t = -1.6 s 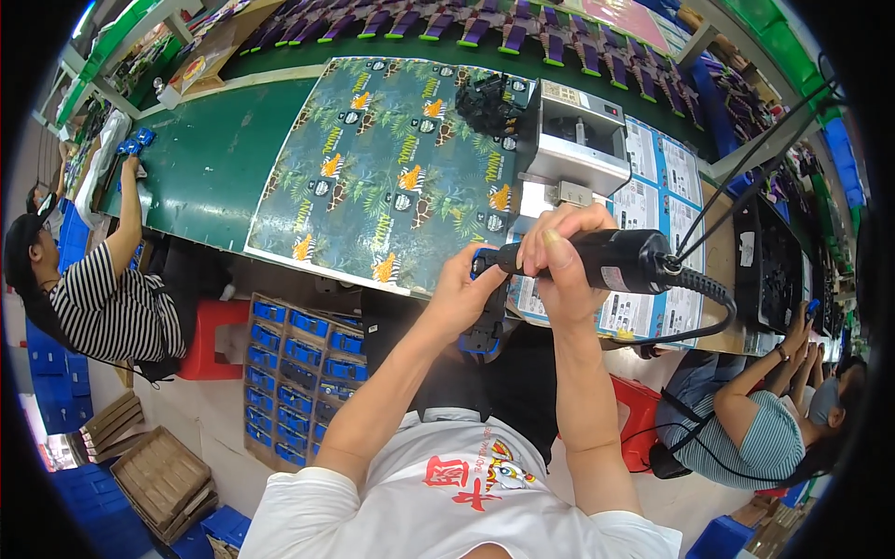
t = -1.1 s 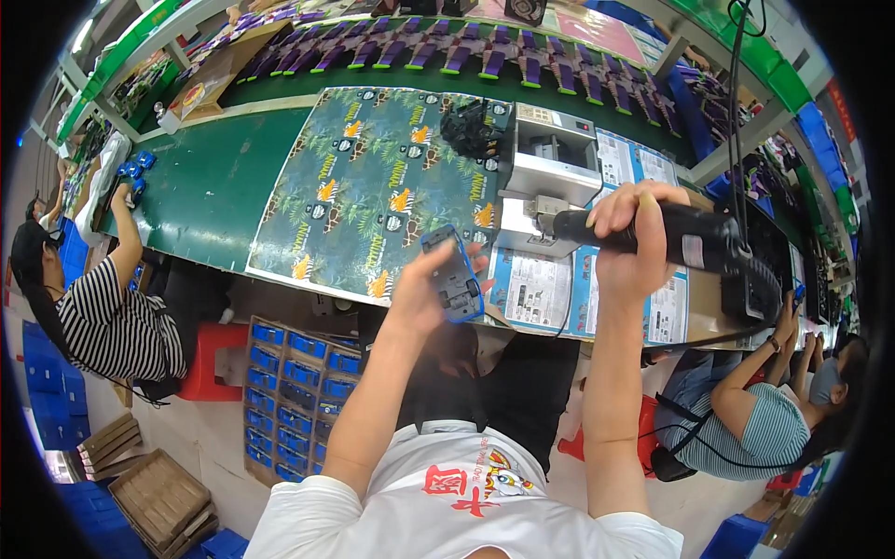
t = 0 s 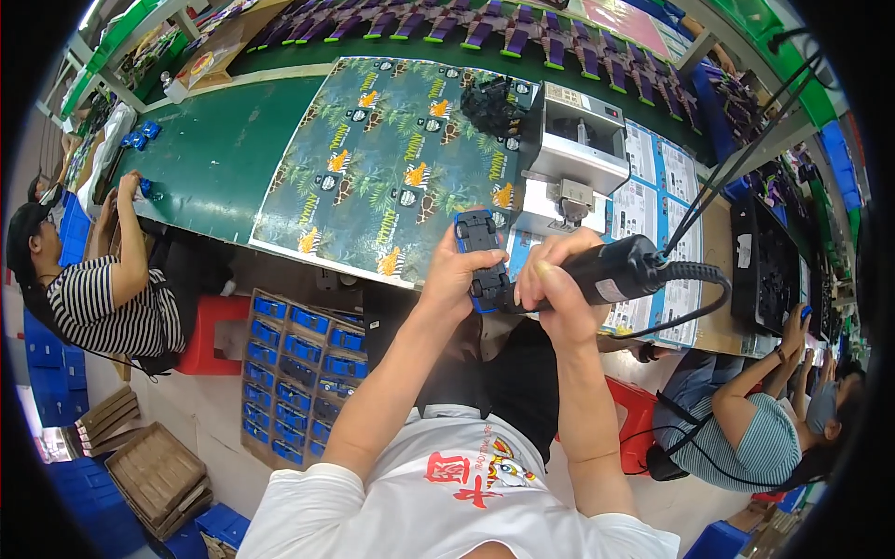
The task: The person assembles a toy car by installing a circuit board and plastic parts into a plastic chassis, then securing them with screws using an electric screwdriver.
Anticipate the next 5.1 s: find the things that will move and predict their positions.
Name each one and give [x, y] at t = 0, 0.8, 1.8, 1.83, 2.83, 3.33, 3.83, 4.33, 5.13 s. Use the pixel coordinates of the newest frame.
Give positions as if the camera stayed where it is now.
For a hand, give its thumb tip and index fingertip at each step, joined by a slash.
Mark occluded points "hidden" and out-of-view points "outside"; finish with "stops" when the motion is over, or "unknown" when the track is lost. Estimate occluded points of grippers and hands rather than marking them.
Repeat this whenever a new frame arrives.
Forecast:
black electric screwdriver: [594, 275] [595, 290] [675, 283] [674, 283] [710, 354] [700, 325] [707, 335] [692, 286] [641, 178]
blue toy car with black chassis: [484, 261] [492, 264] [199, 112] stops
blue toy car with black chassis: hidden hidden [685, 235] [685, 235] [652, 233] [614, 203] [639, 215] [578, 318] [520, 289]
left hand: [498, 254]/[480, 212] [495, 249]/[492, 233] [319, 191]/[268, 156] [320, 192]/[270, 157] [660, 230]/[640, 198] [653, 206]/[643, 186] [646, 211]/[646, 216] [573, 279]/[566, 282] [530, 264]/[530, 258]
right hand: [541, 270]/[555, 263] [532, 285]/[548, 281] [663, 256]/[666, 256] [661, 257]/[664, 256] [698, 355]/[700, 347] [686, 343]/[696, 317] [692, 353]/[695, 335] [711, 346]/[717, 340] [590, 149]/[602, 160]

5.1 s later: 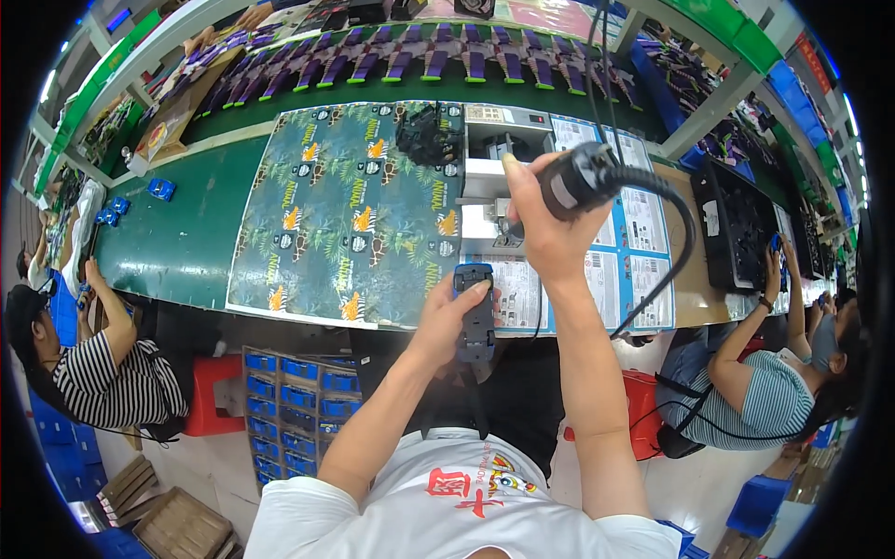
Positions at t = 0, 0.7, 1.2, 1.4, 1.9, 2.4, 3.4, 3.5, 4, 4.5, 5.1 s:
black electric screwdriver: [566, 187] [576, 264] [572, 274] [577, 281] [599, 213] [585, 252] [543, 311] [541, 314] [533, 314] [565, 352] [580, 385]
blue toy car with black chassis: [474, 314] [483, 322] [479, 328] [479, 329] [439, 290] [443, 287] [445, 290] [445, 291] [445, 293] [459, 306] [463, 307]
left hand: [485, 287]/[486, 280] [504, 301]/[505, 287] [503, 303]/[504, 288] [502, 305]/[505, 290] [454, 288]/[445, 257] [461, 286]/[448, 254] [461, 286]/[455, 260] [461, 286]/[457, 261] [457, 280]/[462, 270] [467, 284]/[477, 280] [475, 282]/[485, 279]
right hand: [509, 171]/[523, 179] [552, 238]/[557, 239] [537, 253]/[546, 257] [550, 256]/[553, 262] [564, 180]/[579, 179] [563, 220]/[568, 222] [493, 307]/[509, 304] [477, 317]/[496, 308] [469, 358]/[478, 331] [512, 389]/[527, 365] [532, 424]/[535, 385]

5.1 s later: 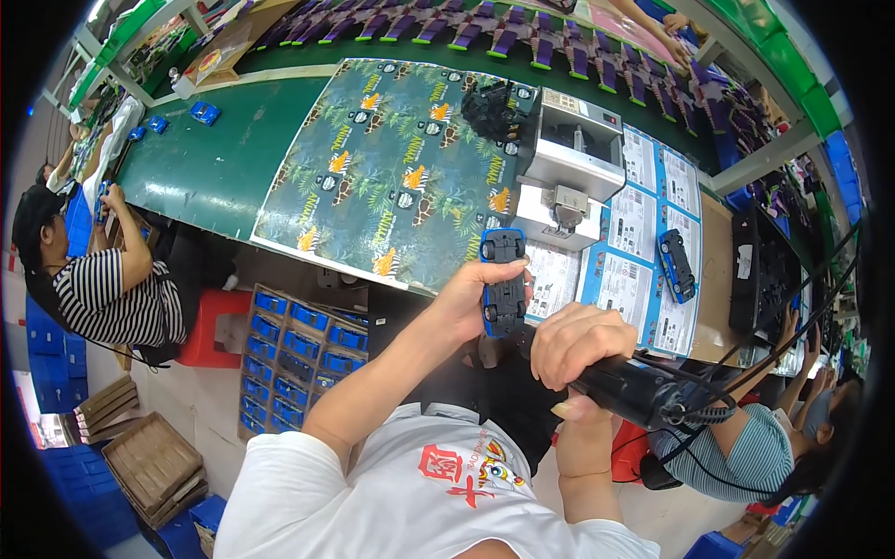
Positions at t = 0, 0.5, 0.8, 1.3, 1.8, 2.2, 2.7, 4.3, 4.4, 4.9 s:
black electric screwdriver: [615, 384] [627, 357] [628, 404] [614, 424] [626, 412] [622, 399] [659, 359] [659, 348] [660, 345] [650, 316]
blue toy car with black chassis: [503, 284] [494, 285] [499, 285] [505, 287] [513, 281] [510, 276] [498, 275] [432, 184] [423, 158] [421, 229]
left hand: [517, 262]/[526, 261] [502, 254]/[508, 264] [509, 255]/[516, 259] [515, 255]/[523, 262] [522, 246]/[530, 257] [522, 244]/[524, 256] [505, 242]/[512, 253] [446, 215]/[429, 168] [441, 189]/[416, 148] [376, 185]/[434, 194]
right hand: [561, 415]/[571, 376] [589, 349]/[596, 325] [578, 407]/[602, 388] [575, 454]/[591, 406] [593, 439]/[606, 397] [560, 406]/[594, 375] [690, 380]/[667, 332] [680, 340]/[668, 312] [681, 343]/[669, 315] [726, 388]/[691, 265]

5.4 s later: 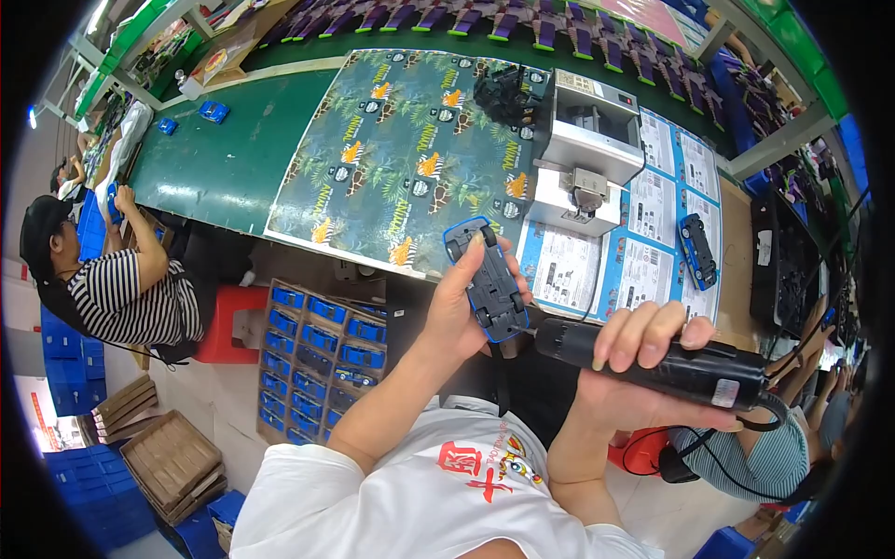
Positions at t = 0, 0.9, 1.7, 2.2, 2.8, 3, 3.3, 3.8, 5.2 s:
black electric screwdriver: [654, 363] [639, 420] [643, 406] [650, 383] [663, 382] [664, 382] [663, 401] [651, 408] [677, 383]
blue toy car with black chassis: [488, 281] [498, 286] [506, 284] [502, 277] [518, 287] [521, 288] [533, 293] [536, 294] [497, 211]
left hand: [466, 241]/[506, 245] [496, 254]/[513, 248] [507, 255]/[520, 249] [497, 242]/[516, 244] [510, 246]/[533, 254] [516, 246]/[538, 255] [538, 253]/[551, 261] [546, 256]/[557, 267] [515, 258]/[500, 197]
right hand: [733, 436]/[693, 337] [641, 517]/[653, 394] [652, 495]/[654, 385] [673, 470]/[659, 360] [715, 451]/[669, 337] [714, 458]/[674, 345] [661, 493]/[647, 393] [642, 491]/[632, 409] [705, 460]/[687, 375]

